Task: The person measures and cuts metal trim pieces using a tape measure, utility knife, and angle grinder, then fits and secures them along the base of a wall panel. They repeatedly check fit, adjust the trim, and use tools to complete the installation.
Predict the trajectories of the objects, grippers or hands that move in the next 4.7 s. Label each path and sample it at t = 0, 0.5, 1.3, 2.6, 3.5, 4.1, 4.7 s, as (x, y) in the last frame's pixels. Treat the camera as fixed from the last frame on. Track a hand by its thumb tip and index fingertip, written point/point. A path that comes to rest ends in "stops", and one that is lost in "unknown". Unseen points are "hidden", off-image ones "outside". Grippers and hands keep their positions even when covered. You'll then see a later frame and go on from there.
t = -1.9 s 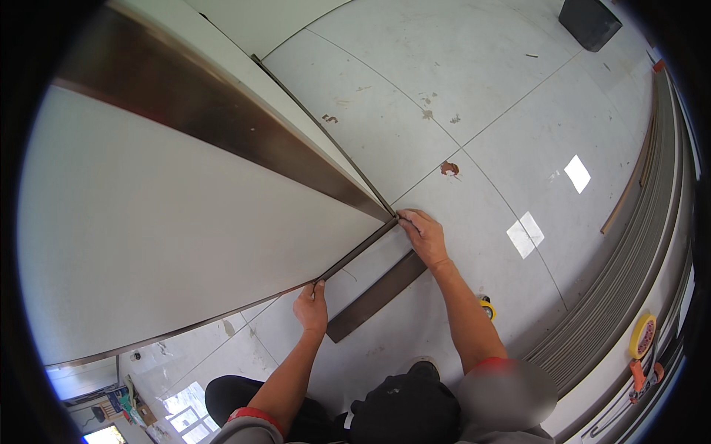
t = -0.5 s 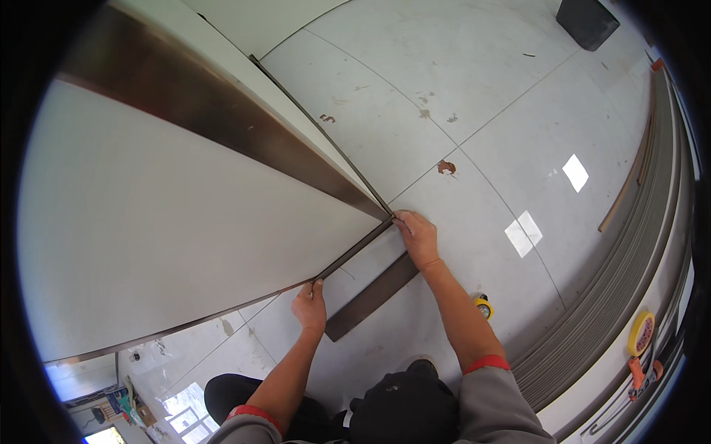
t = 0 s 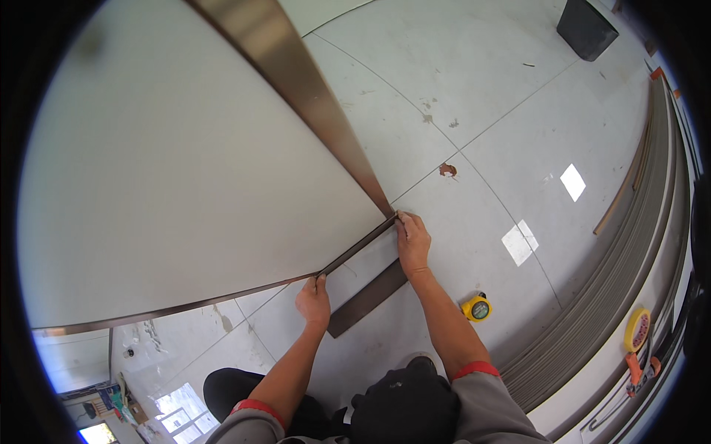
small dark marking tool: (403, 226) (411, 225) (414, 219) (419, 216) (424, 212) (428, 238) hidden
left hand: (321, 276)/(320, 287) (324, 274)/(322, 284) (329, 273)/(327, 276) (331, 271)/(327, 278) (339, 267)/(334, 269) (329, 285)/(320, 282) (260, 392)/(261, 376)
right hand: (399, 222)/(400, 212) (408, 223)/(405, 214) (408, 218)/(407, 209) (412, 216)/(411, 212) (418, 218)/(418, 200) (417, 245)/(427, 228) (406, 363)/(408, 351)

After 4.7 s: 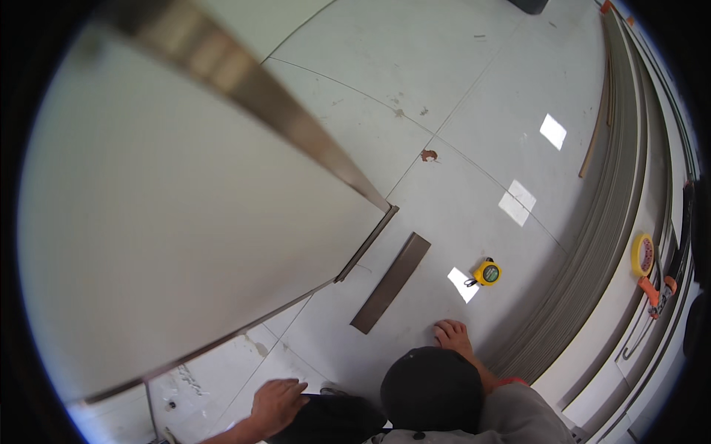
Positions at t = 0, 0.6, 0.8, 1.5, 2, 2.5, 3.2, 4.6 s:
left hand: (311, 400)/(308, 385) outside/(313, 434) outside outside outside (625, 358)/(583, 390) (637, 148)/(629, 174) (392, 202)/(390, 215)
right hand: (437, 340)/(435, 329) (439, 340)/(435, 331) (438, 340)/(436, 327) outside unknown

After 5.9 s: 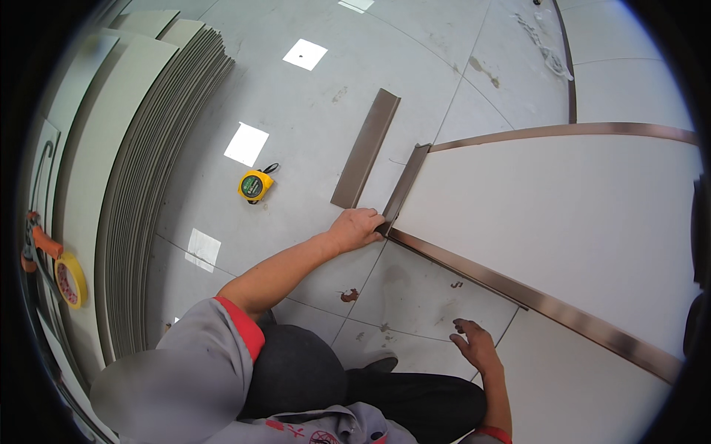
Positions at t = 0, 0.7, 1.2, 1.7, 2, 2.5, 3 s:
right hand: (452, 338)/(457, 324) (451, 339)/(454, 324) (451, 339)/(455, 324) (437, 324)/(439, 307) (428, 319)/(430, 301) stops

